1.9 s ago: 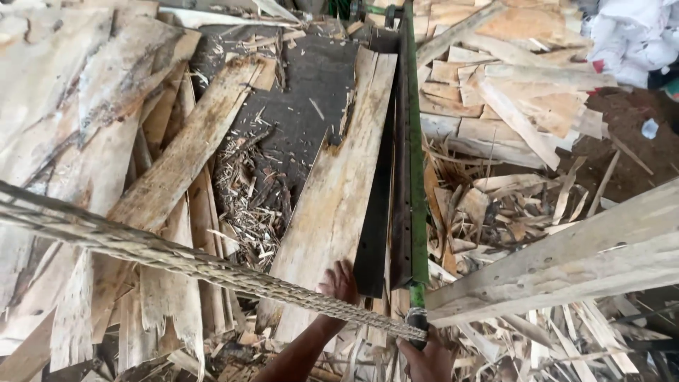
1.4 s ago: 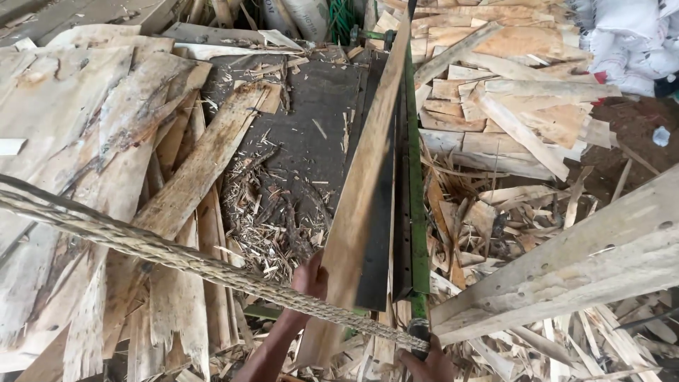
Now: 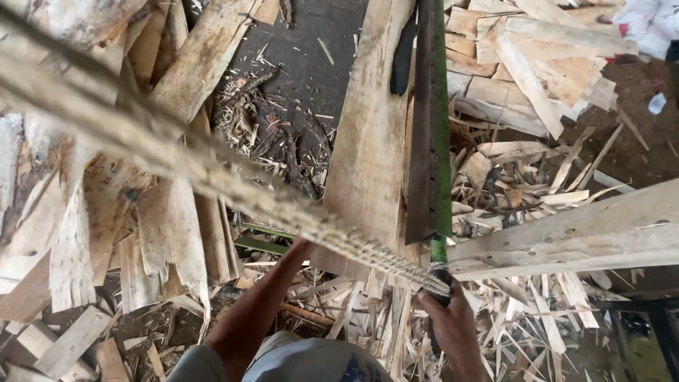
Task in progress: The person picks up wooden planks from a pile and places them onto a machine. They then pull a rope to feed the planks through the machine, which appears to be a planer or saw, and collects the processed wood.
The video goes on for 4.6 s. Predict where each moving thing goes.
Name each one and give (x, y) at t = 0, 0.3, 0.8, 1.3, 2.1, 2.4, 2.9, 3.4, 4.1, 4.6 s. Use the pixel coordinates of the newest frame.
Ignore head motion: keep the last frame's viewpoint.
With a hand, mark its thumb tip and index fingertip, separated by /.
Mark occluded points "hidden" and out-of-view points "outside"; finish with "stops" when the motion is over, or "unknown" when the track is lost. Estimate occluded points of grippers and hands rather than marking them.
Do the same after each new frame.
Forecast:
wide pale veneer sheet with a notch: (369, 133) (376, 125) (380, 123) (366, 123) (354, 136) (355, 133) (348, 143) (350, 124) (344, 135) (341, 138)
green cutter blade arm with black handle: (431, 133) (426, 135) (429, 133) (425, 131) (409, 131) (408, 132) (399, 143) (400, 134) (400, 132) (409, 137)
braided tan rope: (228, 178) (245, 224) (282, 269) (268, 251) (151, 133) (207, 154) (194, 182) (215, 176) (213, 153) (191, 149)
left hand: (329, 230)/(325, 211) (338, 210)/(333, 185) (342, 204)/(335, 180) (330, 209)/(327, 181) (310, 238)/(312, 212) (303, 237)/(310, 223) (307, 231)/(312, 218) (307, 223)/(312, 208) (295, 220)/(301, 197) (296, 232)/(301, 205)
right hand: (422, 293)/(435, 274) (409, 298)/(424, 283) (418, 295)/(427, 283) (410, 293)/(422, 287) (400, 295)/(409, 294) stops

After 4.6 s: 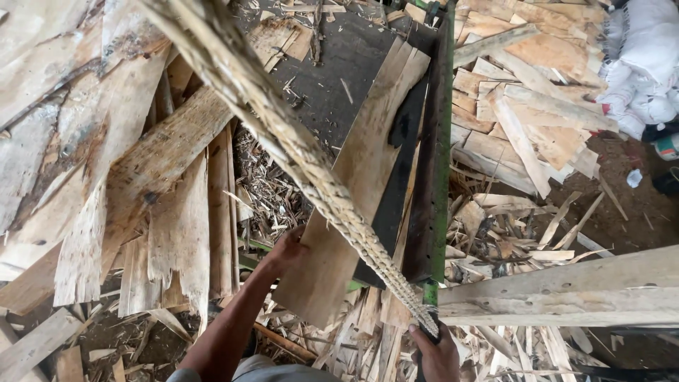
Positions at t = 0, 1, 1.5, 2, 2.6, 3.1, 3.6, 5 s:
wide pale veneer sheet with a notch: (361, 164) (340, 174) (324, 186) (341, 195) (355, 181) (245, 139) outside hidden
narrow brown-stained veneer strip: (180, 138) (180, 138) (180, 138) (180, 138) (180, 138) (180, 138) (180, 138) (191, 148)
green cutter blade arm with black handle: (435, 170) (429, 169) (427, 172) (425, 188) (437, 168) stops
braided tan rope: (297, 159) (282, 175) (366, 206) (387, 204) (331, 228) stops
left hand: (309, 250)/(315, 225) (263, 281)/(249, 255) (260, 257)/(251, 243) (304, 241)/(297, 235) (315, 258)/(306, 263) (245, 264)/(241, 274) outside (138, 287)/(128, 257)
right hand: (412, 326)/(421, 324) (412, 326)/(422, 327) (420, 309)/(426, 304) (448, 327)/(433, 317) (334, 350)/(332, 341) unknown

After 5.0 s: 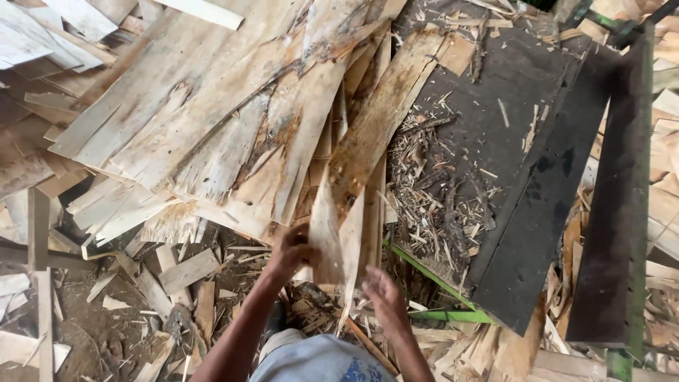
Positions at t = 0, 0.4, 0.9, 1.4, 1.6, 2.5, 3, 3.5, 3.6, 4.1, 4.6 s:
narrow brown-stained veneer strip: (371, 138) (412, 158) (448, 203) (489, 206) (488, 181) (409, 161) (406, 164) (402, 170) (402, 173) (397, 173) (462, 155)
green cutter blade arm with black handle: (621, 202) (621, 202) (621, 202) (621, 202) (621, 202) (639, 226) (638, 228) (653, 229) (652, 227) (594, 230) (633, 218)
braided tan rope: outside outside outside outside outside outside outside outside outside (479, 351) (503, 326)
left hand: (319, 249)/(310, 221) (389, 287)/(384, 267) (426, 207)/(430, 225) (477, 200)/(480, 197) (496, 200)/(493, 187) (456, 195)/(443, 196) (447, 196)/(435, 198) (461, 216)/(448, 215) (460, 216)/(451, 217) (464, 223)/(450, 220) (485, 227)/(481, 223)
right hand: (364, 283)/(365, 269) (398, 264)/(400, 235) (475, 371)/(463, 331) outside (518, 359)/(519, 344) outside/(598, 356) (574, 375)/(601, 359) outside/(622, 360) outside/(627, 362) (521, 378)/(536, 362) (570, 377)/(576, 363)

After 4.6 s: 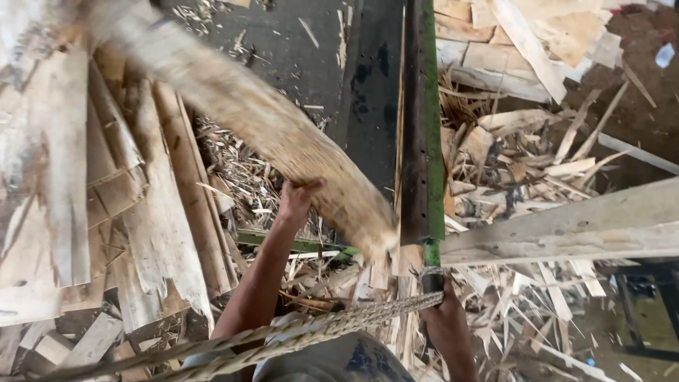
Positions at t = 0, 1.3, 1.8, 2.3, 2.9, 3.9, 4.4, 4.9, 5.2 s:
narrow brown-stained veneer strip: (255, 122) (238, 191) (232, 188) (207, 143) (226, 148) (269, 130) (373, 153) (379, 143) (377, 124)
green cutter blade arm with black handle: (422, 122) (407, 128) (403, 125) (415, 131) (418, 141) (424, 128) (424, 128) (421, 122) (408, 123)
braided tan rope: (265, 342) (335, 351) (355, 347) (356, 349) (348, 349) (294, 340) (294, 340) (363, 344) (329, 342)
left hand: (320, 183)/(319, 179) (262, 215)/(261, 217) (249, 187)/(252, 196) (240, 156)/(221, 159) (250, 160)/(241, 160) (280, 123)/(275, 115) (338, 244)/(340, 235) (353, 230)/(344, 205) (358, 210)/(348, 186)
right hand: (420, 300)/(427, 281) (420, 305)/(432, 278) (416, 299)/(429, 281) (418, 300)/(432, 278) (409, 307)/(416, 289) (352, 294)/(361, 272) (369, 260)/(384, 249) (433, 310)/(436, 284) (416, 307)/(438, 271)

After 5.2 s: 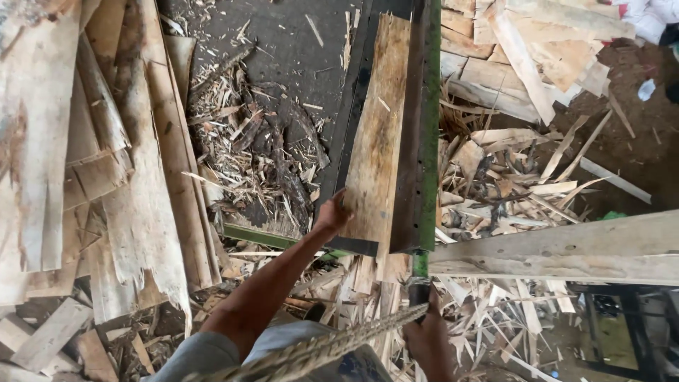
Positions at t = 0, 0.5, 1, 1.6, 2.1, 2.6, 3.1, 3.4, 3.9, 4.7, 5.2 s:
narrow brown-stained veneer strip: (379, 127) (376, 127) (365, 129) (348, 143) (358, 123) (372, 138) (380, 128) (376, 123) (372, 131) (370, 141) (353, 153)
green cutter blade arm with black handle: (419, 133) (417, 126) (399, 138) (419, 138) (435, 137) (438, 140) (424, 131) (408, 127) (403, 139) (425, 141) (417, 154)
braided tan rope: (318, 348) (416, 346) (341, 350) (306, 349) (213, 332) (239, 343) (318, 346) (381, 347) (338, 357) (345, 354) (207, 353)
left hand: (352, 213)/(345, 188) (344, 207)/(339, 183) (335, 214)/(333, 191) (345, 252)/(328, 217) (322, 213)/(327, 198) (346, 221)/(341, 196) (353, 211)/(346, 185) (351, 211)/(345, 185) (345, 206)/(340, 185) (348, 235)/(346, 227) (326, 244)/(328, 233)
right hand: (408, 316)/(431, 281) (406, 308)/(424, 285) (387, 304)/(403, 286) (401, 311)/(413, 293) (396, 313)/(408, 295) (411, 309)/(421, 293) (408, 307)/(426, 283) (404, 305)/(416, 285) (392, 307)/(407, 289) (400, 313)/(418, 296) (402, 313)/(406, 302)

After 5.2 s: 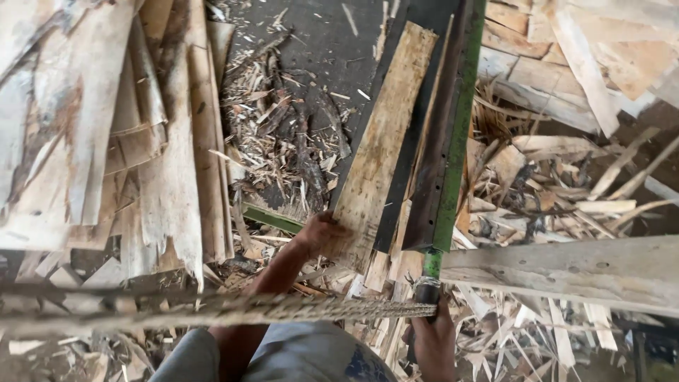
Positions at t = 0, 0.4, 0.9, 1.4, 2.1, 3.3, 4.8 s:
narrow brown-stained veneer strip: (384, 143) (317, 175) (314, 156) outside hidden hidden hidden
green cutter blade arm with black handle: (448, 138) (438, 114) stops
braided tan rope: (223, 310) (304, 130) hidden hidden hidden hidden hidden
long tan veneer sheet with ragged edge: (209, 133) (209, 133) (209, 133) (209, 133) (209, 133) (209, 133) (264, 117)
left hand: (346, 229)/(350, 220) (322, 269)/(325, 248) (318, 217)/(318, 204) (41, 209)/(52, 191) (120, 257)/(122, 247) (5, 249)/outside (234, 251)/(233, 235)
right hand: (413, 305)/(419, 297) (351, 305)/(350, 290) unknown

